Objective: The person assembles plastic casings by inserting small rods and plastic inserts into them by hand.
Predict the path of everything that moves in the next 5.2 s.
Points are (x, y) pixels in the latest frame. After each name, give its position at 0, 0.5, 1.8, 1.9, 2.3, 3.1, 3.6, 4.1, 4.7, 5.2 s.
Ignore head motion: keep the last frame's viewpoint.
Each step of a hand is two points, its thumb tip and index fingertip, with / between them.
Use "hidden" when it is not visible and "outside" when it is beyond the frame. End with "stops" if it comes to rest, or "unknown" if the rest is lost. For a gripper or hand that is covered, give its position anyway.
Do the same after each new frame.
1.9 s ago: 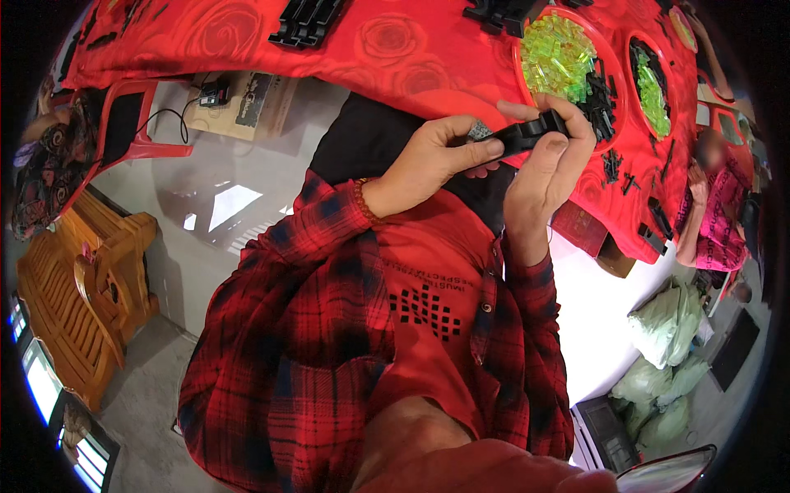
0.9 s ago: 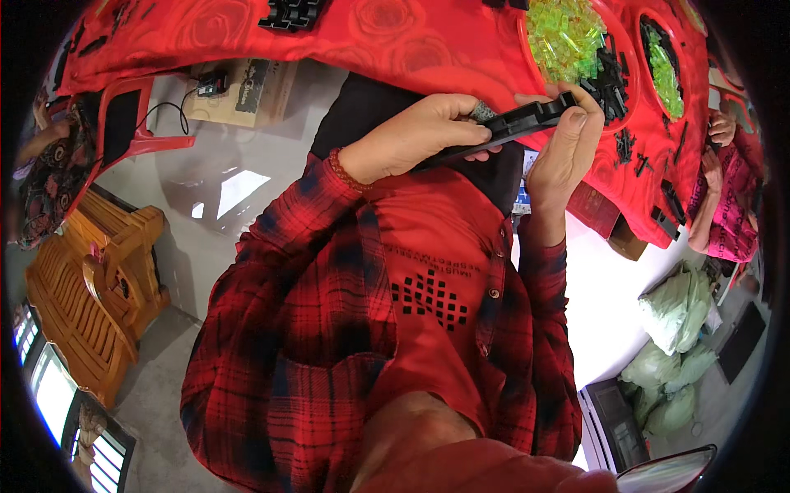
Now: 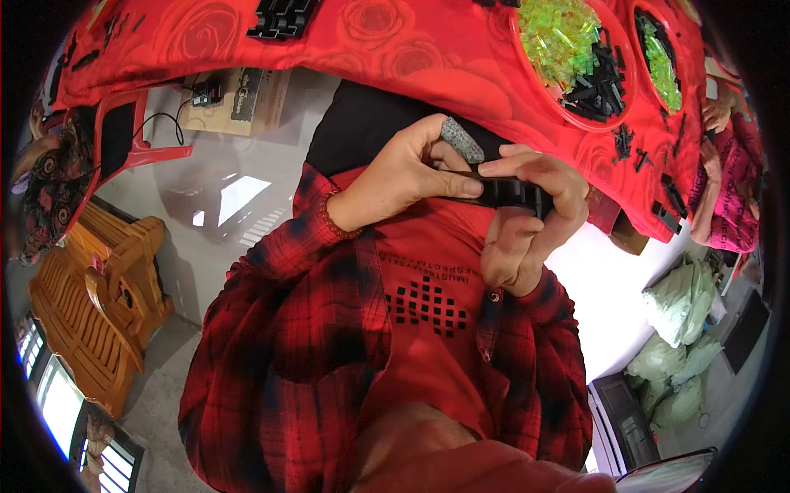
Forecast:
long black plastic casing: (494, 191) (485, 143) (481, 116) (490, 98) (452, 53) (478, 69) (492, 80) (493, 105) (489, 117) (482, 107)
left hand: (478, 184)/(473, 158) (459, 151)/(473, 136) (434, 102)/(452, 102) (427, 85)/(440, 71) (433, 50)/(446, 37) (462, 89)/(469, 77) (470, 96)/(473, 91) (479, 116)/(464, 117) (480, 128)/(469, 123) (470, 117)/(464, 107)
right hand: (516, 220)/(519, 172) (547, 143)/(541, 105) (582, 105)/(564, 82) (583, 106)/(567, 83) (501, 126)/(519, 101) (533, 93)/(553, 63) (557, 53)/(535, 25) (559, 90)/(547, 53) (534, 112)/(535, 75) (539, 100)/(528, 63)

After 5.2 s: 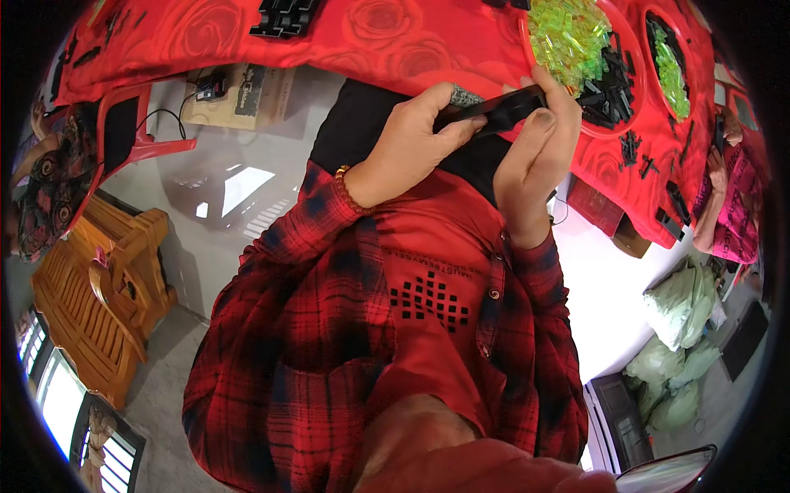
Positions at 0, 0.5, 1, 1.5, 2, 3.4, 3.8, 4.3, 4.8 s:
long black plastic casing: (490, 113) (491, 107) (491, 110) (487, 113) (489, 116) (469, 78) (469, 73) stops
left hand: (478, 122)/(471, 111) (481, 114)/(474, 111) (470, 125)/(471, 121) (475, 122)/(452, 117) (475, 121)/(460, 119) (452, 77)/(435, 67) (453, 71)/(444, 57) (454, 70)/(447, 53) (453, 67)/(451, 45)
right hand: (548, 110)/(539, 70) (537, 93)/(534, 68) (555, 92)/(538, 68) (548, 111)/(540, 75) (540, 113)/(539, 89) (530, 83)/(532, 73) (530, 56)/(544, 53) (533, 54)/(544, 50) (493, 72)/(494, 59)

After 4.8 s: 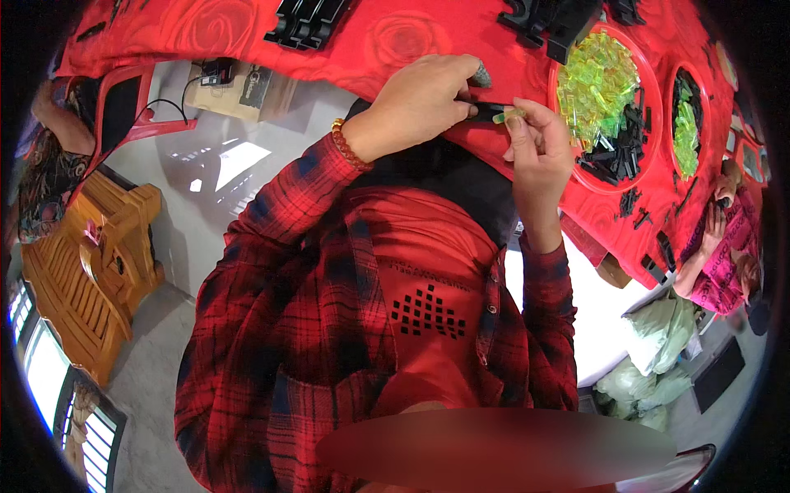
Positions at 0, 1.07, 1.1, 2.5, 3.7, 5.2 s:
long black plastic casing: (481, 111) (481, 111) (481, 111) (482, 111) (478, 131) (477, 126)
small translucent yellow-green insert: (505, 116) (493, 122) (493, 122) (499, 116) (548, 154) (504, 132)
left hand: (471, 104)/(473, 81) (471, 107)/(469, 86) (471, 107)/(469, 86) (465, 105)/(474, 82) (468, 114)/(493, 105) (462, 139)/(456, 106)
right hand: (510, 119)/(513, 104) (490, 130)/(496, 117) (489, 131)/(495, 118) (501, 121)/(508, 111) (558, 159)/(564, 146) (500, 135)/(509, 131)

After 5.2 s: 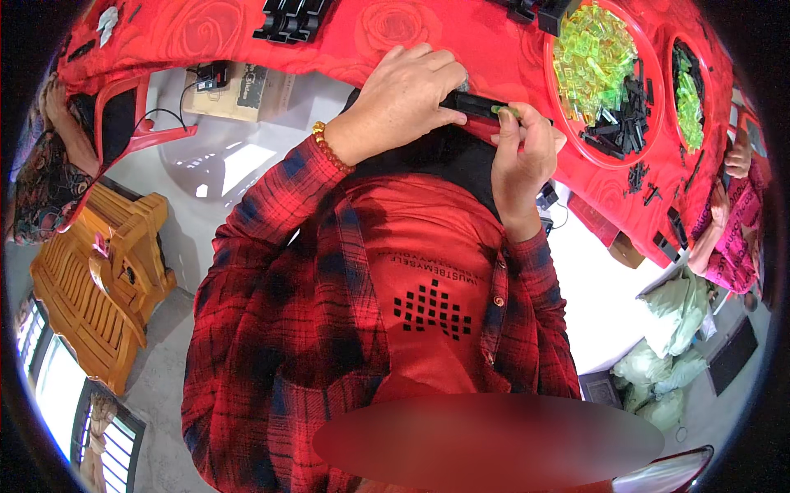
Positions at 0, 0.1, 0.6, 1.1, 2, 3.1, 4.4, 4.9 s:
long black plastic casing: (475, 106) (474, 105) (478, 101) (472, 100) (494, 135) (482, 146) (495, 134) (491, 138)
left hand: (461, 120)/(452, 87) (461, 118)/(450, 84) (461, 114)/(449, 75) (451, 112)/(448, 74) (456, 155)/(455, 118) (473, 160)/(489, 145) (474, 146)/(473, 137) (474, 146)/(467, 139)
right hand: (500, 114)/(509, 109) (500, 114)/(509, 107) (516, 112)/(525, 105) (511, 113)/(519, 106) (561, 128)/(574, 110) (474, 176)/(503, 133) (478, 156)/(511, 138) (476, 155)/(508, 139)

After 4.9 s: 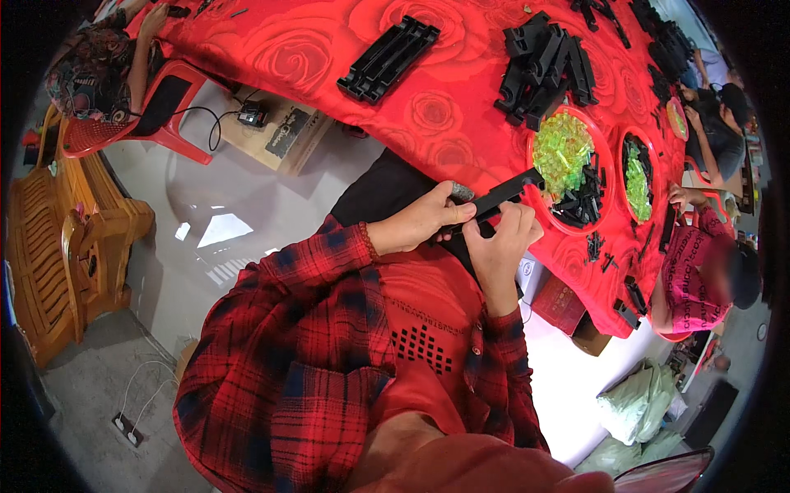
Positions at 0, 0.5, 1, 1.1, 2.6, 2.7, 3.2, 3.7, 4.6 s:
long black plastic casing: (486, 203) (485, 203) (482, 193) (480, 187) (363, 25) (383, 29) (496, 142) (499, 160) (496, 150)
left hand: (474, 206)/(465, 207) (472, 204)/(464, 205) (467, 196)/(463, 200) (466, 191)/(462, 198) (362, 39)/(350, 55) (378, 43)/(368, 61) (489, 151)/(473, 161) (495, 175)/(480, 172) (478, 142)/(490, 161)
right hand: (473, 217)/(499, 203) (471, 216)/(496, 203) (468, 211)/(491, 196) (467, 206)/(490, 191) (479, 186)/(478, 167) (481, 183)/(477, 169) (484, 171)/(501, 146) (480, 186)/(503, 163) (511, 186)/(520, 165)

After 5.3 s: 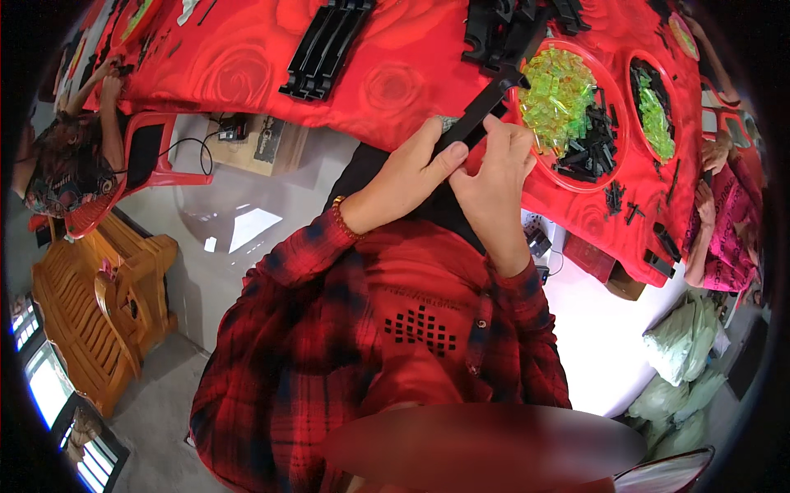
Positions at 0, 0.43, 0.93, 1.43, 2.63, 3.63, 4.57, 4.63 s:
long black plastic casing: (469, 123) (463, 125) (470, 126) (468, 134) (281, 25) (319, 29) stops
long black plastic casing: hidden hidden hidden hidden hidden hidden (541, 21) (534, 45)
left hand: (460, 144)/(453, 141) (458, 153)/(444, 141) (464, 154)/(450, 147) (460, 156)/(446, 139) (297, 36)/(282, 38) (313, 5)/outside (496, 38)/(495, 28) (493, 60)/(494, 53)
right hand: (458, 159)/(483, 116) (457, 161)/(470, 126) (460, 158)/(476, 129) (456, 157)/(478, 135) (470, 149)/(466, 128) (462, 155)/(462, 135) (478, 145)/(482, 128) (497, 139)/(506, 118)

